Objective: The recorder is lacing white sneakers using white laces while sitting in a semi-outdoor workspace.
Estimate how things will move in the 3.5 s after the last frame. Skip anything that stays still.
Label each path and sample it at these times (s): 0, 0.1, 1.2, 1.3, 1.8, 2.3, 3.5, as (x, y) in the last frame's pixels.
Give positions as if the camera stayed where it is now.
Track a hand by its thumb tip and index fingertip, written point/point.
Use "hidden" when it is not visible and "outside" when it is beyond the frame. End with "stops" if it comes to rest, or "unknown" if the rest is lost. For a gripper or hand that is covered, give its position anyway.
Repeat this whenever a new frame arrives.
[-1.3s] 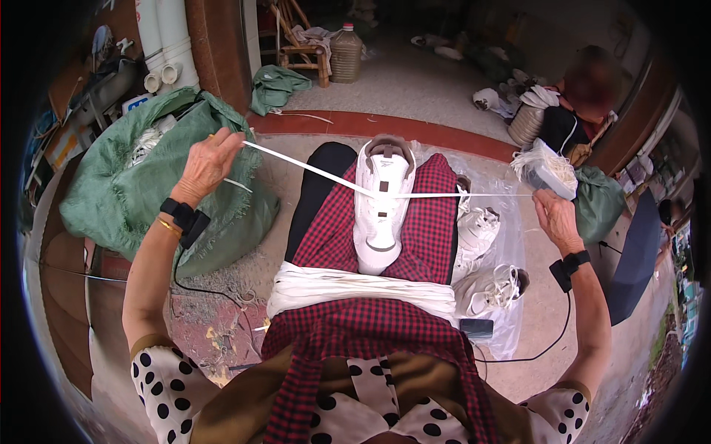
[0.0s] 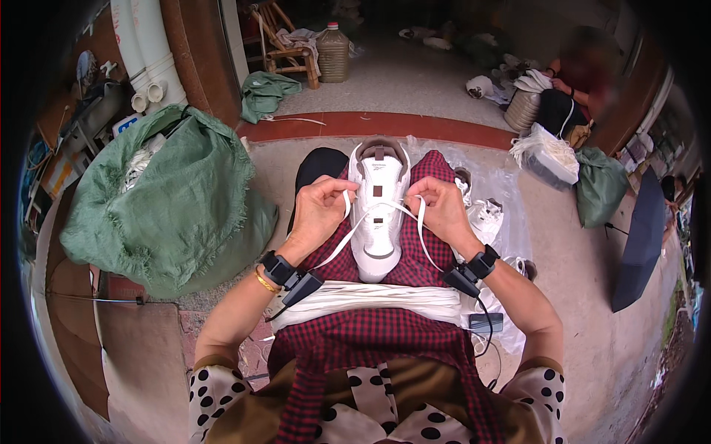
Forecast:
left hand: (351, 193)/(357, 188) (351, 195)/(356, 190) (339, 198)/(353, 192) (340, 199)/(345, 196) (348, 187)/(346, 184) (382, 191)/(374, 191) (326, 205)/(337, 203)
right hand: (409, 200)/(410, 201) (408, 198)/(409, 199) (392, 194)/(390, 190) (391, 192)/(394, 188) (384, 190)/(387, 177) (390, 136)/(386, 156) (403, 184)/(404, 185)

